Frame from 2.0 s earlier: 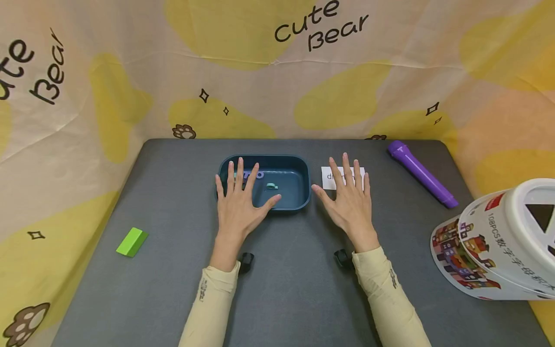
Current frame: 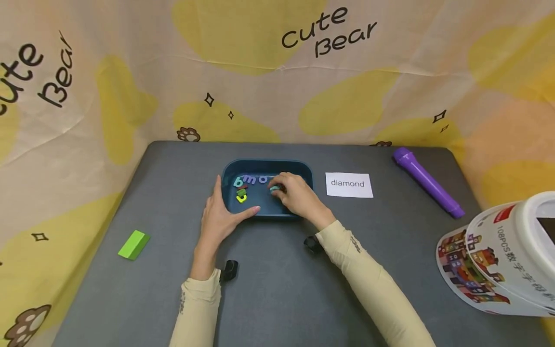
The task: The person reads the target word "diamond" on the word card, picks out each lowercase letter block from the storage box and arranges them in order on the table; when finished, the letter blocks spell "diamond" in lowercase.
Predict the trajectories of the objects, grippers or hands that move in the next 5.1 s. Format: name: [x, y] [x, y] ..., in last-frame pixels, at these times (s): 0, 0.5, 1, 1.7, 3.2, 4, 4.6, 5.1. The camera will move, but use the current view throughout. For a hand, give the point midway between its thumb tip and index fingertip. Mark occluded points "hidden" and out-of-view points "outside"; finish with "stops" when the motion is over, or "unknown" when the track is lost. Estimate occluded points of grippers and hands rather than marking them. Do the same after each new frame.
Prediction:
teal letter d: [275, 189] [328, 183] [325, 207] [321, 210] stops
red letter i: [244, 188] [244, 188] [244, 188] [244, 188] [260, 196] [335, 188] [329, 209] [329, 209]
right hand: [268, 190] [319, 183] [324, 206] [319, 191] [256, 194] [331, 191] [323, 208] [323, 207]

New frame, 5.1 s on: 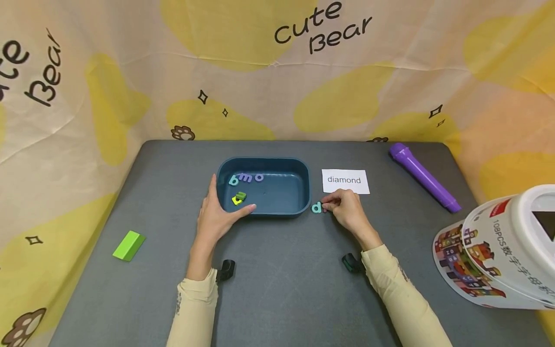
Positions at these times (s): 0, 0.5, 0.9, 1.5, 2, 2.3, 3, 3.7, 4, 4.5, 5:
yellow letter a: [237, 200] [237, 200] [237, 200] [237, 200] [236, 200] [241, 202] [271, 189] [336, 194] [335, 204] stops
right hand: [320, 204] [321, 197] [297, 176] [239, 192] [231, 201] [234, 205] [262, 191] [331, 193] [333, 202] [332, 206] [315, 186]

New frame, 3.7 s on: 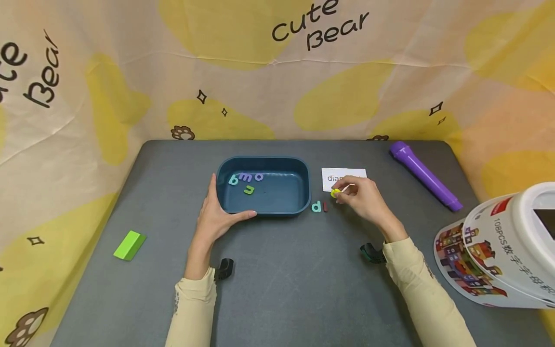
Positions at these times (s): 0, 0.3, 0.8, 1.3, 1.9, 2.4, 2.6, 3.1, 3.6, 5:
yellow letter a: [335, 193] [334, 203] stops
purple letter m: [245, 176] [245, 176] [245, 176] [245, 176] [245, 176] [249, 183] [250, 185] [253, 192] [272, 187] [348, 206]
right hand: [331, 192] [333, 201] [332, 205] [314, 185] [246, 190] [234, 187] [235, 187] [249, 192] [267, 189] [346, 208]

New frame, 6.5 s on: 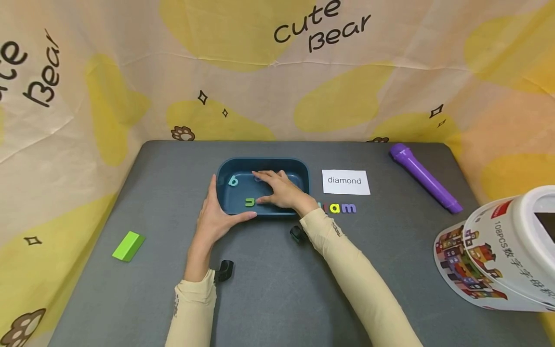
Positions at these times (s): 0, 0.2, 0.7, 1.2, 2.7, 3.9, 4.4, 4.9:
purple letter o: [258, 178] [259, 181] [266, 193] [305, 172] [362, 207] stops
right hand: [251, 187] [253, 187] [260, 192] [299, 174] [358, 205] [248, 200] [242, 203] [245, 204]

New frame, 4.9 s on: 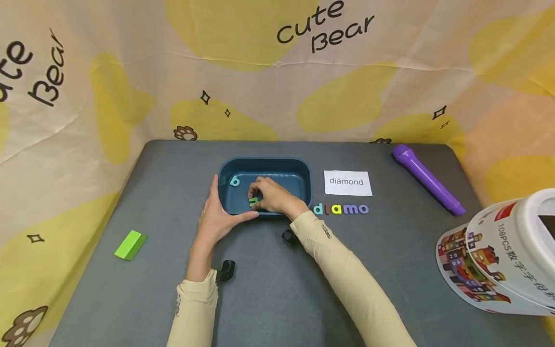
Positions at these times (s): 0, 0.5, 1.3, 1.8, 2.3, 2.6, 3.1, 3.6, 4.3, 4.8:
green letter n: [254, 201] [271, 187] [372, 198] [374, 208] stops
teal letter d: [235, 181] [235, 181] [235, 181] [235, 181] [235, 181] [235, 181] [235, 181] [234, 181] [258, 194] [291, 184]
right hand: [247, 204] [264, 188] [369, 194] [371, 205] [369, 202] [331, 181] [253, 191] [234, 192] [253, 196] [283, 185]

